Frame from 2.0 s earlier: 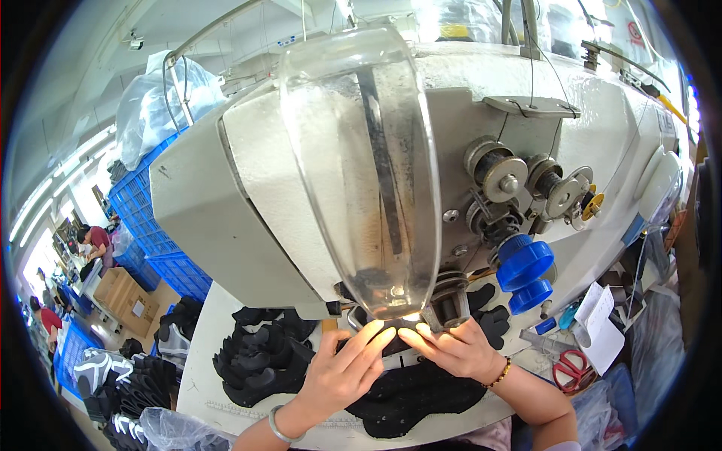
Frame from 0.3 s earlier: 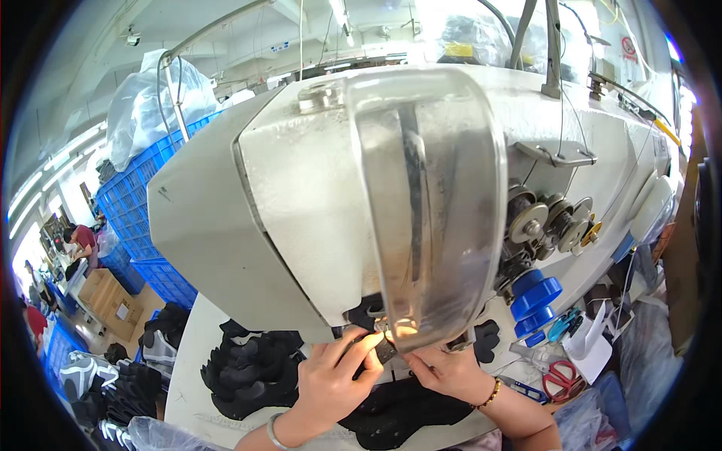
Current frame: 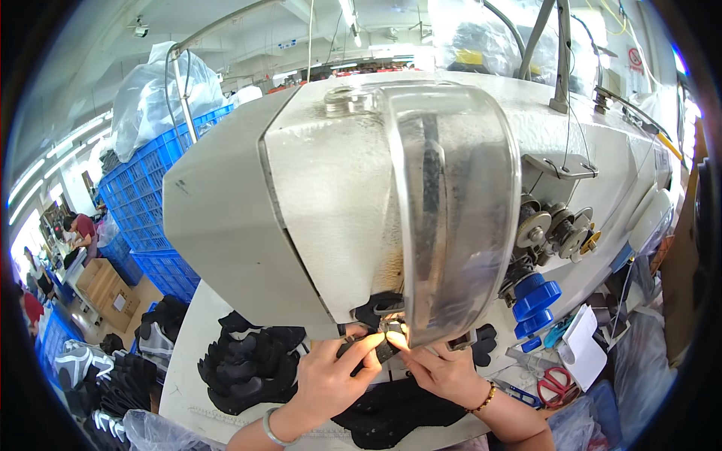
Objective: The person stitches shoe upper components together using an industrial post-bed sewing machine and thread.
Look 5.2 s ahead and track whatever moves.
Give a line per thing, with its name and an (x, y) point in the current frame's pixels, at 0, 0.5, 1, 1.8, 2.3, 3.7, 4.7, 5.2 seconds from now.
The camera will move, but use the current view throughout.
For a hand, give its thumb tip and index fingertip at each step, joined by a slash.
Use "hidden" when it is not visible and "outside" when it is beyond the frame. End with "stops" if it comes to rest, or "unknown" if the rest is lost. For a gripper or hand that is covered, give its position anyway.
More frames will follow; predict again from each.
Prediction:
left hand: (362, 354)/(376, 336) (364, 351)/(377, 336) (364, 351)/(377, 335) (366, 351)/(377, 337) (363, 356)/(377, 341) (341, 368)/(360, 345) stops
right hand: (407, 362)/(401, 348) (406, 357)/(400, 344) (407, 354)/(401, 340) (406, 353)/(402, 340) (410, 360)/(399, 349) (363, 369)/(372, 385) (356, 369)/(351, 385) (361, 373)/(358, 388)

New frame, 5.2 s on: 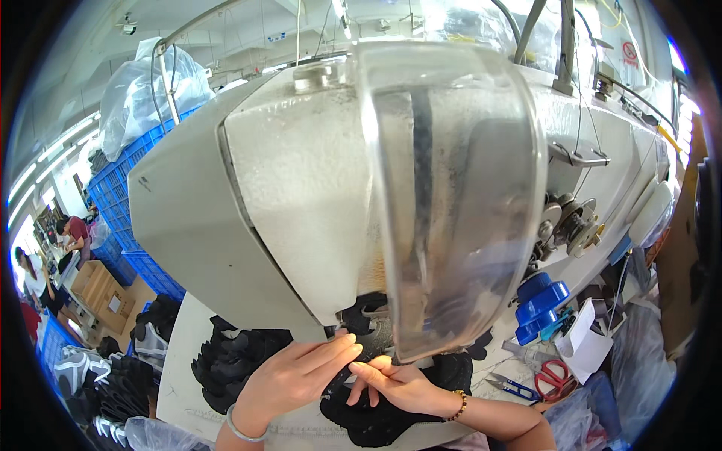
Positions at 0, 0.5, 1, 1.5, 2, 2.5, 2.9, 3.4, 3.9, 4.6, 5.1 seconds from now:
black curved shoe upper piece: (373, 346) (375, 344) (378, 355) (366, 365) (366, 370) (365, 370) (375, 371) (381, 367) (381, 375) (377, 355) (382, 354)
left hand: (330, 367)/(351, 345) (344, 372)/(356, 347) (356, 369)/(363, 348) (346, 369)/(364, 349) (345, 371)/(362, 351) (346, 370)/(366, 350) (355, 372)/(369, 351) (361, 370)/(369, 343) (345, 361)/(363, 349) (354, 364)/(365, 356) (347, 351)/(364, 343)
right hand: (354, 371)/(351, 386) (359, 372)/(359, 390) (378, 379)/(374, 383) (380, 382)/(372, 376) (379, 382)/(371, 379) (374, 385)/(372, 381) (389, 387)/(379, 379) (393, 383)/(382, 373) (394, 379)/(383, 367) (389, 379)/(387, 379) (394, 368)/(389, 365)

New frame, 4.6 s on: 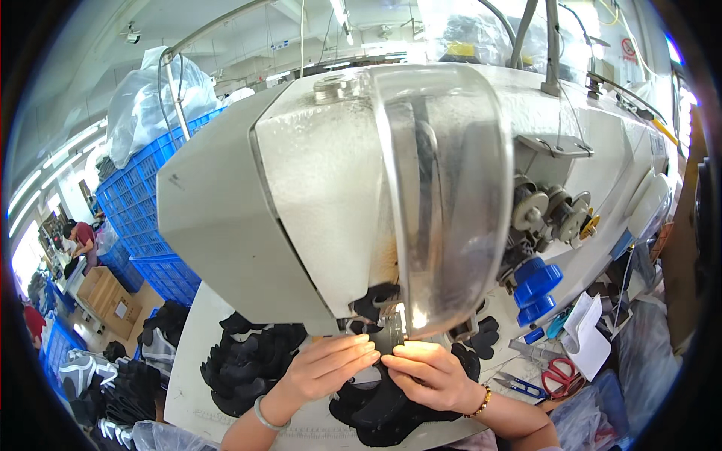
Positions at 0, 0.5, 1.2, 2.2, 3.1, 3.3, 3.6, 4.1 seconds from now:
black curved shoe upper piece: (386, 352) (391, 350) (390, 342) (402, 355) (414, 338) stops
left hand: (364, 361)/(374, 353) (357, 349)/(373, 340) (369, 348)/(379, 336) (379, 344)/(379, 334) (373, 351)/(377, 333) (373, 351)/(378, 333) (374, 354)/(375, 334) (371, 354)/(370, 330)
right hand: (397, 376)/(396, 375) (403, 365)/(398, 362) (413, 364)/(401, 357) (418, 368)/(403, 351) (438, 352)/(413, 331) (438, 347)/(416, 330) (430, 333)/(423, 325) (440, 341)/(416, 329)

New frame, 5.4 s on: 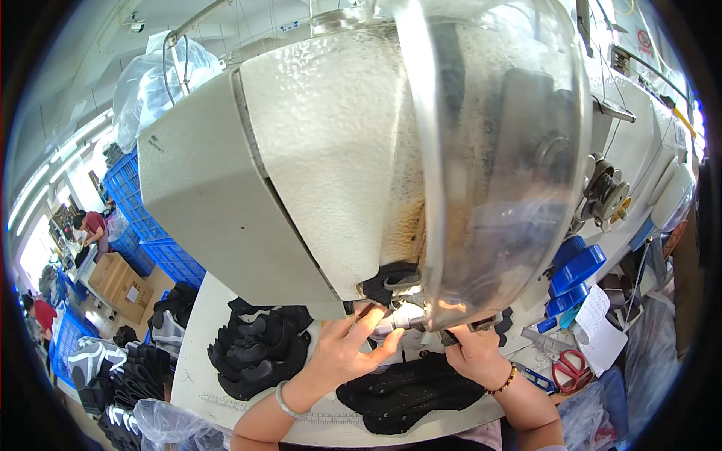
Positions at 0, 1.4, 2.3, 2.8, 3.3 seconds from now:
black curved shoe upper piece: (446, 330) (465, 326) (431, 305) stops
blue-handled thread snips: (535, 378) (535, 378) (447, 402) (317, 328) hidden
left hand: (397, 331)/(380, 307) (390, 328)/(378, 310) (312, 301)/(314, 298) (310, 305)/(315, 299) (310, 309)/(312, 298)
right hand: (447, 330)/(427, 320) (454, 333)/(452, 312) (452, 395)/(456, 361) (361, 330)/(360, 297) (378, 327)/(378, 317)

